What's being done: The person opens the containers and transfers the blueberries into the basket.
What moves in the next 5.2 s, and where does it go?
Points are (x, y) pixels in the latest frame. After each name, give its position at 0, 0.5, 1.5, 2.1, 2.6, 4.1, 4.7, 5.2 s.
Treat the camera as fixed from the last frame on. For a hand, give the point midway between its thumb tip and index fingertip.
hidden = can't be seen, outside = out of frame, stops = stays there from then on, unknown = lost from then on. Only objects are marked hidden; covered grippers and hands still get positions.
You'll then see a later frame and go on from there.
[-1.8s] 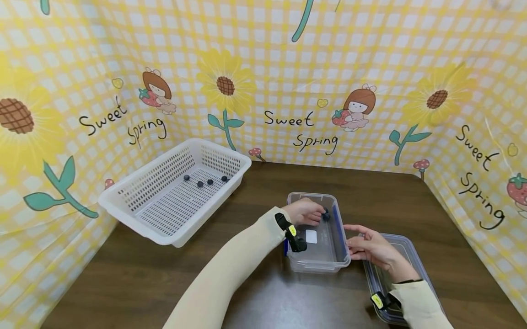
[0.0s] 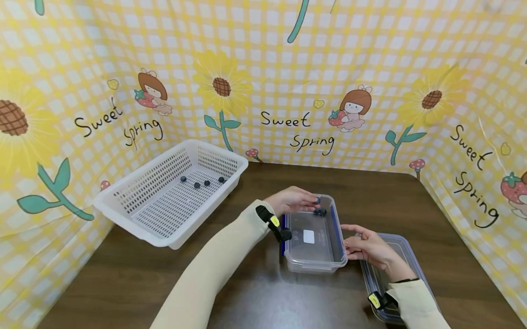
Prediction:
dark blueberry: (318, 200) (270, 170) (205, 179) hidden hidden hidden hidden hidden
left hand: (308, 199) (259, 165) (196, 173) (221, 160) (267, 172) (309, 207) (310, 206) (313, 203)

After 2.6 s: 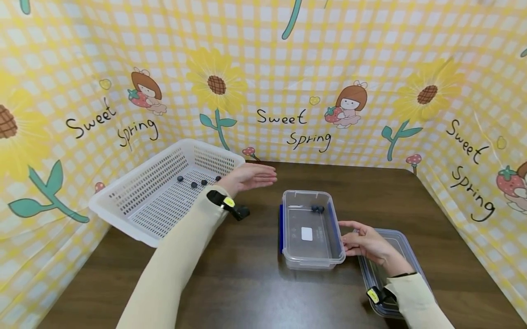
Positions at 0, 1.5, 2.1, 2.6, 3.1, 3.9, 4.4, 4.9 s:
dark blueberry: (315, 208) (315, 208) (315, 207) (318, 205) (326, 201) (327, 203) (325, 198) (307, 184)
left hand: (263, 171) (306, 205) (307, 203) (310, 200) (316, 199) (319, 201) (316, 198) (297, 183)

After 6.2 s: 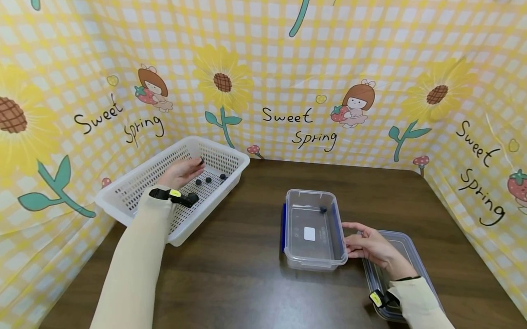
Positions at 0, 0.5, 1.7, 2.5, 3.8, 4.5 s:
dark blueberry: (202, 161) (204, 187) hidden hidden hidden hidden
left hand: (195, 160) (184, 170) (261, 167) (309, 202) (323, 214) (322, 210)

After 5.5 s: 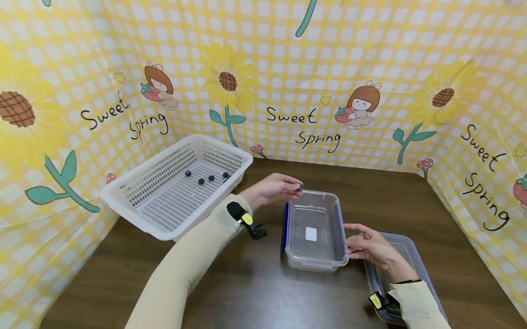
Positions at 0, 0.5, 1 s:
dark blueberry: (300, 187) (263, 177) hidden
left hand: (291, 186) (255, 177) unknown

